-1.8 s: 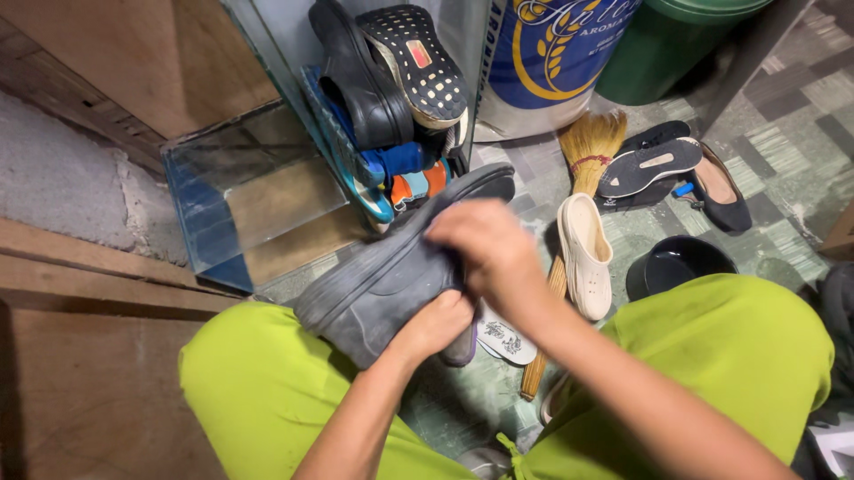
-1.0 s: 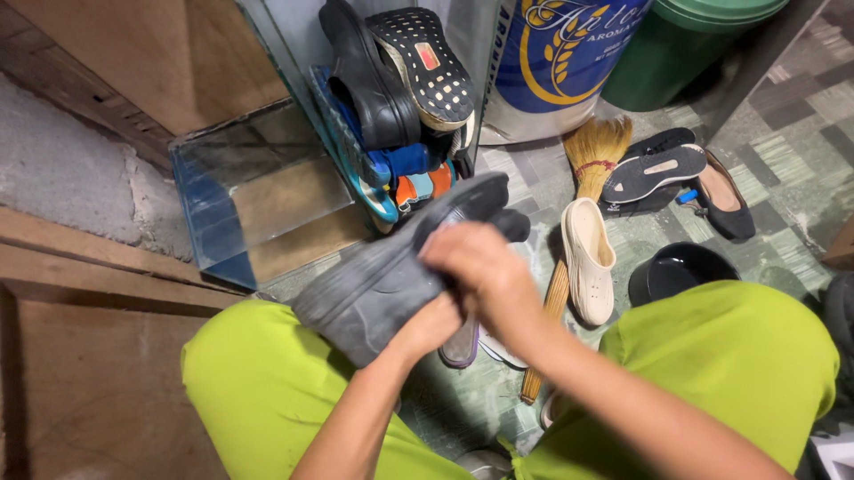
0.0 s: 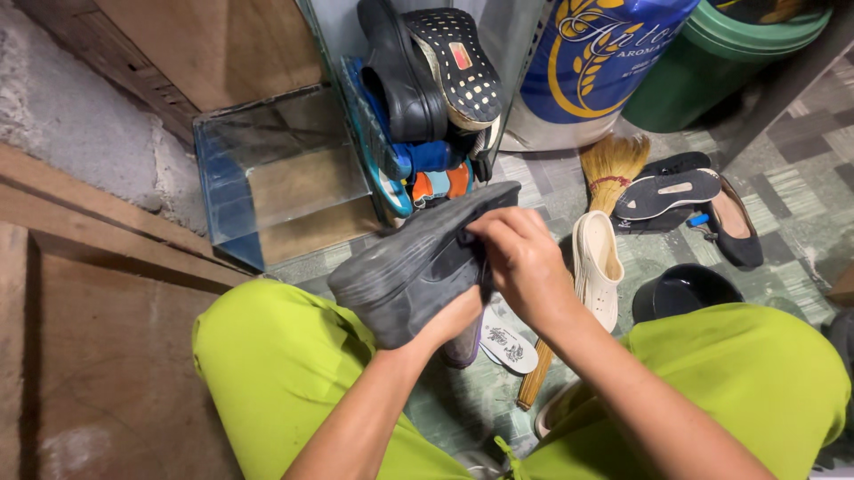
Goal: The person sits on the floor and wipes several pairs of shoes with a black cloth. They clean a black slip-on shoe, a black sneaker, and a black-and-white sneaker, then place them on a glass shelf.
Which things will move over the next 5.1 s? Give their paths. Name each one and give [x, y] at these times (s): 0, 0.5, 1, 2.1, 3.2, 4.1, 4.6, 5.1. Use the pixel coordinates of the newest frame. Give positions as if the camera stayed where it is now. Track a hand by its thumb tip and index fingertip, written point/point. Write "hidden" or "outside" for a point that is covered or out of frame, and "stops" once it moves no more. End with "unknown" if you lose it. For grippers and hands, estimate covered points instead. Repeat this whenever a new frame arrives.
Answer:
black slip-on shoe: [416, 267] [414, 265] [408, 259] [416, 268] [439, 259] [430, 238] [452, 246] [488, 288]
black cloth: [475, 247] [427, 271] [430, 266] [477, 258] [526, 260] [519, 285] [525, 246] [512, 288]
left hand: [478, 270]/[473, 242] [470, 274]/[467, 257] [472, 290]/[478, 279] [474, 284]/[473, 277] [472, 292]/[483, 269] [449, 278]/[459, 251] [459, 285]/[462, 256] [460, 302]/[434, 260]
right hand: [490, 251]/[472, 228] [454, 306]/[428, 290] [480, 302]/[447, 289] [491, 255]/[474, 239] [546, 201]/[539, 190] [524, 186]/[511, 146] [512, 228]/[531, 201] [504, 283]/[515, 253]

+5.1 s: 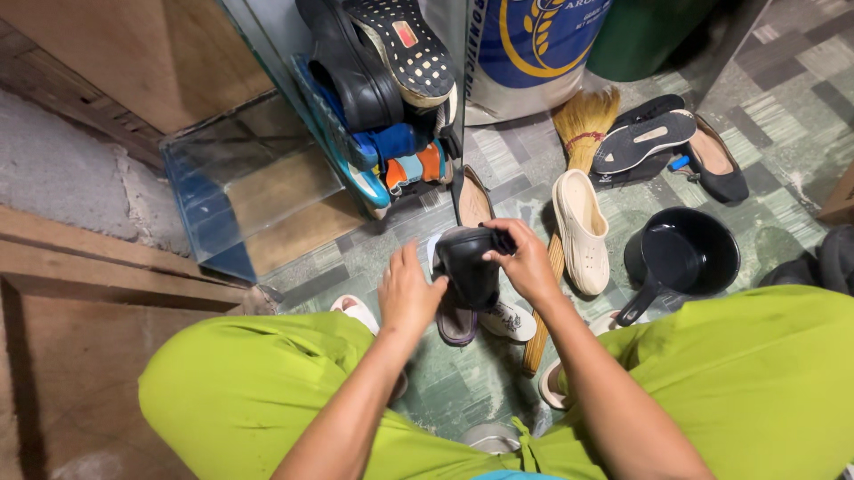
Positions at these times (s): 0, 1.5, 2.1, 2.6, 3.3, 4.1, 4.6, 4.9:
black slip-on shoe: [467, 264] [456, 270] [432, 267] [422, 272] [424, 282] stops
black cloth: [491, 260] [454, 256] [437, 256] [458, 244] [454, 277] [453, 246] [460, 239] [455, 248]
left hand: [443, 281]/[412, 245] [455, 270]/[435, 242] [429, 279]/[412, 254] [416, 291]/[392, 254] [389, 290]/[376, 260] [397, 309]/[381, 278] stops
right hand: [483, 256]/[489, 225] [470, 259]/[452, 251] [453, 263]/[434, 252] [439, 260]/[432, 249] [496, 305]/[490, 297] [486, 260]/[475, 252] [459, 260]/[445, 252] [487, 252]/[476, 244]

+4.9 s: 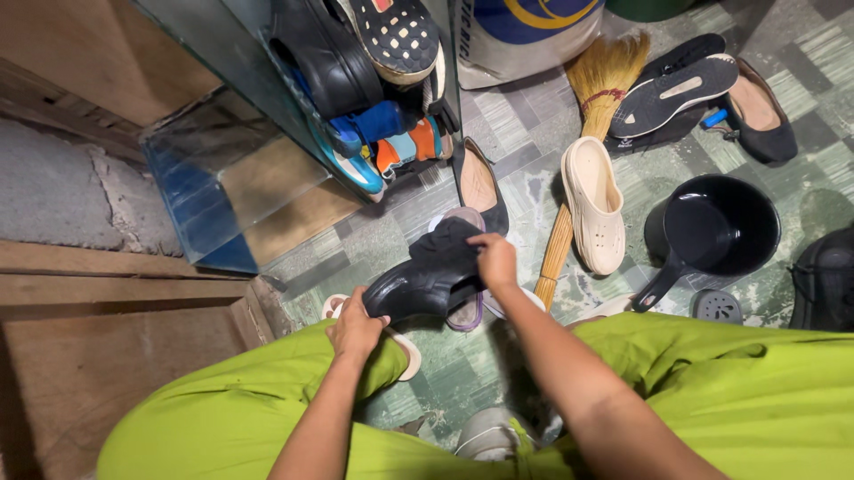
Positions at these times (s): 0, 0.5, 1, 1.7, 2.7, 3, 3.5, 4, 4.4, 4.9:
black slip-on shoe: [419, 285] [425, 266] [453, 268] [409, 284] [397, 270] [397, 269] [413, 267] [413, 268] [406, 277] [411, 277]
black cloth: [450, 245] [466, 239] [485, 276] [406, 247] [414, 258] [405, 246] [447, 228] [426, 243] [396, 246] [411, 259]
left hand: [388, 318]/[368, 289] [400, 319]/[378, 290] [420, 306]/[384, 246] [410, 318]/[376, 257] [418, 295]/[369, 253] [418, 295]/[372, 253] [426, 299]/[383, 251] [431, 307]/[394, 251] [430, 310]/[387, 250] [427, 317]/[397, 250]
right hand: [485, 247]/[473, 240] [492, 250]/[490, 225] [468, 235]/[453, 229] [431, 249]/[419, 241] [420, 272]/[416, 259] [407, 246]/[403, 234] [452, 207]/[457, 203] [425, 218]/[437, 216] [400, 249]/[394, 245] [435, 300]/[413, 284]

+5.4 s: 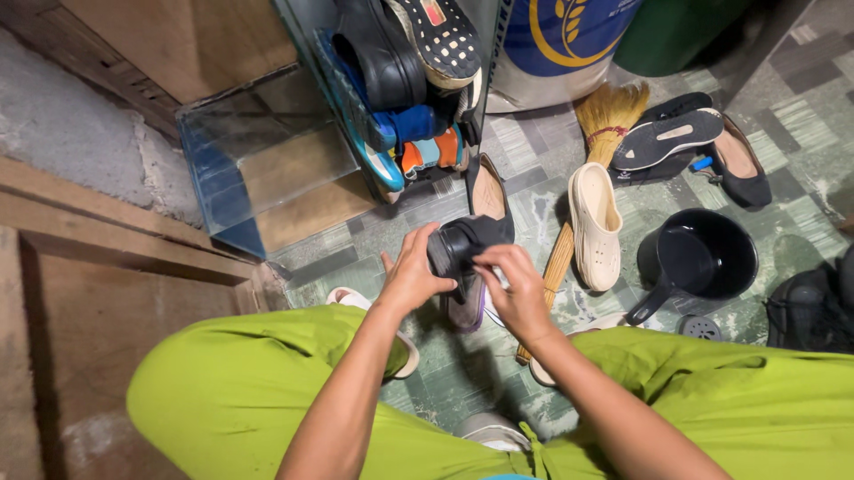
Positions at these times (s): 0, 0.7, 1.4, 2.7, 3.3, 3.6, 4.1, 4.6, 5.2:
black slip-on shoe: [456, 251] [435, 258] [449, 268] [412, 270] [406, 267] [402, 267] [410, 271] stops
black cloth: [480, 236] [442, 239] [455, 250] [439, 234] [437, 242] stops
left hand: [455, 288]/[435, 223] [448, 292]/[425, 227] [448, 303]/[434, 234] [413, 292]/[394, 241] [403, 288]/[387, 239] [400, 287]/[390, 238] [415, 287]/[395, 242] [415, 286]/[395, 239] [410, 281]/[387, 239]
right hand: [480, 271]/[480, 260] [443, 248]/[439, 242] [443, 235]/[443, 230] [437, 268]/[431, 264] [440, 279]/[435, 271] [429, 289]/[419, 282] [438, 275]/[435, 265] [441, 265]/[439, 250] [459, 282]/[456, 273]

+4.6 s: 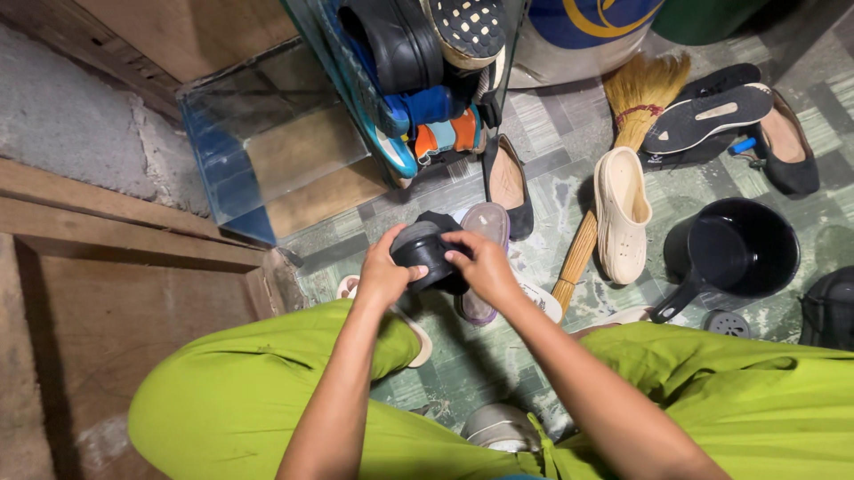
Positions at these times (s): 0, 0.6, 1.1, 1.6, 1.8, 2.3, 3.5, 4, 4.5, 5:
black cloth: [444, 232] [448, 233] [441, 226] [439, 226] [429, 225] [431, 224] [428, 223] [431, 228] stops
left hand: [424, 274]/[404, 225] [419, 269]/[396, 226] [410, 279]/[394, 231] [408, 279]/[394, 230] [408, 279]/[392, 230] [407, 282]/[393, 232] [406, 277]/[391, 228] [404, 278]/[390, 229] [407, 279]/[391, 231] [416, 274]/[402, 226]
right hand: [451, 253]/[449, 238] [470, 271]/[467, 261] [453, 256]/[448, 250] [462, 252]/[454, 245] [434, 243]/[430, 235] [445, 247]/[442, 239] [429, 235]/[427, 226] [452, 243]/[447, 235] [431, 238]/[426, 230] [420, 242]/[410, 233]

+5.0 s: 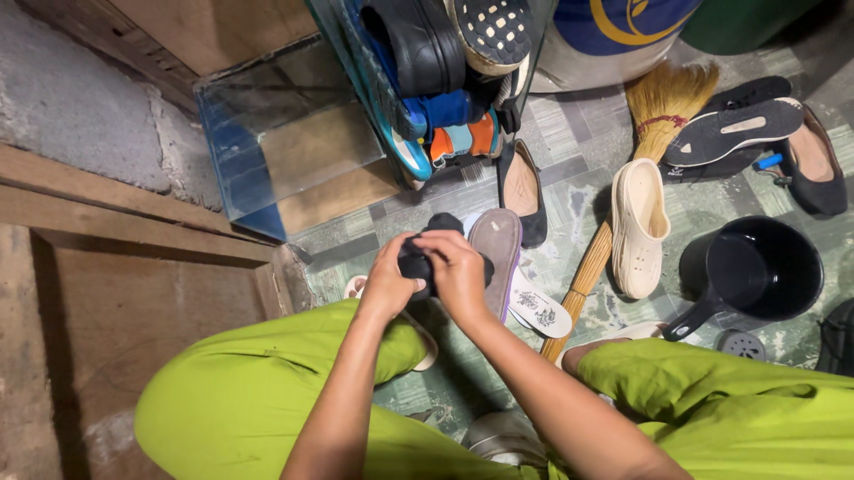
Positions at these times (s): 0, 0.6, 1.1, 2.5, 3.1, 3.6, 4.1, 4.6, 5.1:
black slip-on shoe: [418, 267] [433, 261] [423, 258] [449, 265] [452, 269] [452, 270] [452, 285] [481, 263] [505, 202]
black cloth: [444, 236] [348, 290] [293, 288] [369, 330] [513, 313] [537, 336] [489, 283] [553, 340] [553, 340]
left hand: [423, 283]/[411, 234] [445, 268]/[404, 224] [444, 272]/[415, 226] [435, 278]/[437, 238] [451, 292]/[447, 251] [449, 294]/[445, 255] [438, 286]/[402, 255] [435, 314]/[434, 273] [416, 278]/[406, 242]
right hand: [429, 251]/[420, 242] [469, 268]/[466, 257] [423, 238]/[416, 232] [484, 257]/[476, 242] [489, 276]/[475, 267] [480, 283]/[464, 274] [515, 294]/[507, 286] [570, 263]/[570, 246] [616, 209]/[621, 109]

